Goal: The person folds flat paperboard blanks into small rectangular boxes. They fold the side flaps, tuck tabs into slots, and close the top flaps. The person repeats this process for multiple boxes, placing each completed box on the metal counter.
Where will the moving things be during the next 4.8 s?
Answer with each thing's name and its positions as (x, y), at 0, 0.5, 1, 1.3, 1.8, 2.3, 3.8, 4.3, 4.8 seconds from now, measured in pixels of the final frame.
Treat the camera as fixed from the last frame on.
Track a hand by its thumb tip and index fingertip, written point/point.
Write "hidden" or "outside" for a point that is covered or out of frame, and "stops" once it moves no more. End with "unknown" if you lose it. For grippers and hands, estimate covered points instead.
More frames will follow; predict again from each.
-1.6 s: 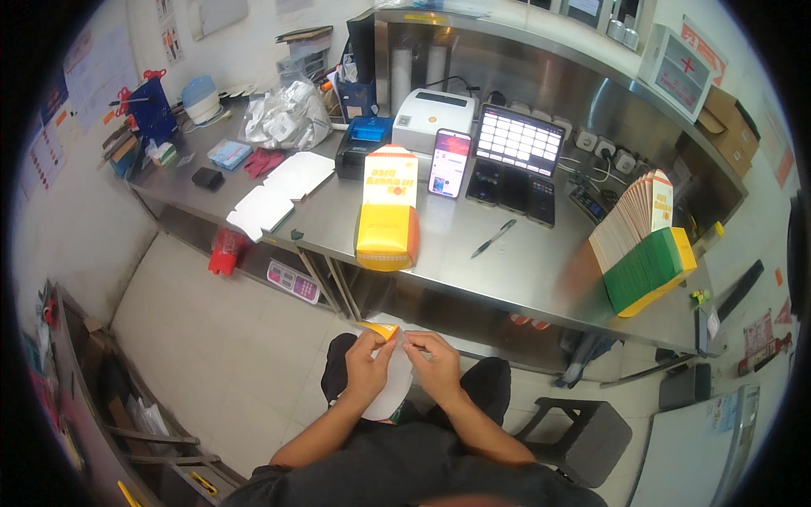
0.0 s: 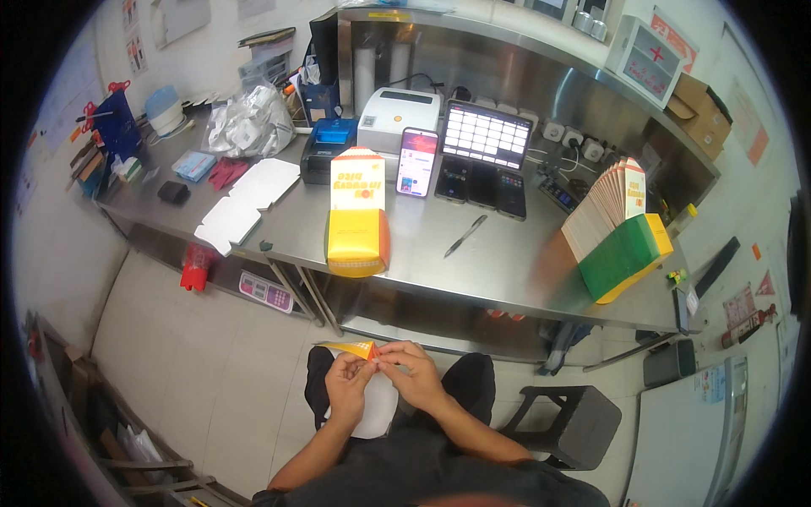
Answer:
printed paperboard box blank: (365, 384) (353, 370) (341, 367) (378, 361) (349, 366) (317, 376) (327, 360) (329, 359) (349, 362)
left hand: (373, 363)/(367, 356) (368, 364)/(367, 358) (377, 379)/(374, 373) (390, 406)/(390, 401) (348, 408)/(347, 401) (367, 385)/(359, 373) (354, 378)/(352, 371) (354, 377)/(353, 368) (369, 381)/(361, 363)
right hand: (382, 366)/(380, 360) (385, 366)/(385, 359) (381, 375)/(385, 359) (438, 355)/(428, 361) (385, 373)/(380, 375) (375, 362)/(370, 359) (369, 377)/(365, 372) (370, 378)/(370, 372) (370, 381)/(370, 353)

